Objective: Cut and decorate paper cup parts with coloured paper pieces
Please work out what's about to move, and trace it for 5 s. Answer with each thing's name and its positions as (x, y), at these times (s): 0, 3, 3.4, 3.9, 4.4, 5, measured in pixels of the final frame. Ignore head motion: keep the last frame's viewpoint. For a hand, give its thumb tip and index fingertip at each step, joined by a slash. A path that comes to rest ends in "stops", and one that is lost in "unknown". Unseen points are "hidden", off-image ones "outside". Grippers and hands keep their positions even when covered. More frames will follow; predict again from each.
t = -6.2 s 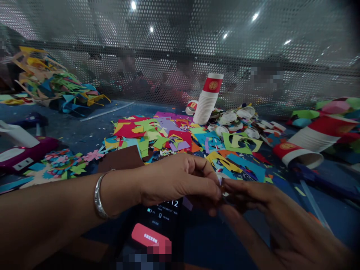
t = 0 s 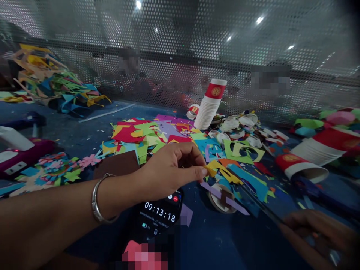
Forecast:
left hand: (211, 173)/(204, 169) (211, 171)/(202, 168) (213, 177)/(205, 171) (220, 178)/(206, 171) (222, 175)/(207, 173) (224, 177)/(207, 175)

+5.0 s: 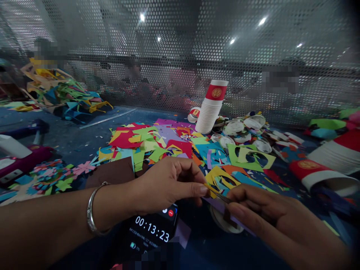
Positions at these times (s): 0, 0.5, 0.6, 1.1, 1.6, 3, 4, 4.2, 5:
left hand: (223, 191)/(205, 186) (226, 194)/(204, 188) (225, 193)/(204, 188) (217, 189)/(203, 187) (212, 186)/(203, 185) (215, 188)/(205, 184) (224, 192)/(205, 187) (226, 194)/(206, 189) (221, 189)/(205, 185)
right hand: (227, 204)/(224, 216) (228, 207)/(226, 217) (227, 206)/(227, 216) (227, 200)/(228, 216) (228, 200)/(226, 213) (227, 200)/(226, 212) (227, 205)/(228, 219) (227, 206)/(229, 220) (229, 202)/(231, 222)

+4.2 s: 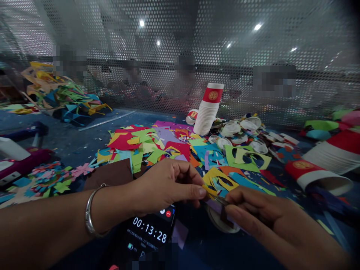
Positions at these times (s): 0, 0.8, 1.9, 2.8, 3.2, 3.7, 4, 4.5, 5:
right hand: (223, 206)/(225, 219) (225, 202)/(228, 221) (224, 203)/(227, 221) (225, 207)/(226, 219) (224, 208)/(225, 220) (224, 210)/(226, 221) (223, 207)/(227, 222) (228, 205)/(227, 215) (230, 205)/(227, 212)

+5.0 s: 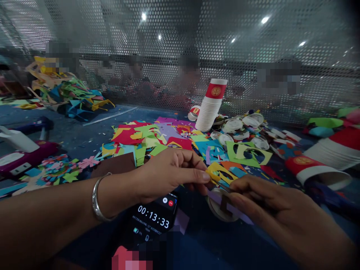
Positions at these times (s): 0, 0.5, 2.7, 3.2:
small yellow paper strip: (214, 180) (204, 157) (200, 165) (203, 170)
left hand: (220, 178)/(207, 179) (205, 157)/(199, 156) (201, 165)/(199, 161) (205, 170)/(202, 165)
right hand: (230, 195)/(227, 202) (232, 188)/(237, 199) unknown

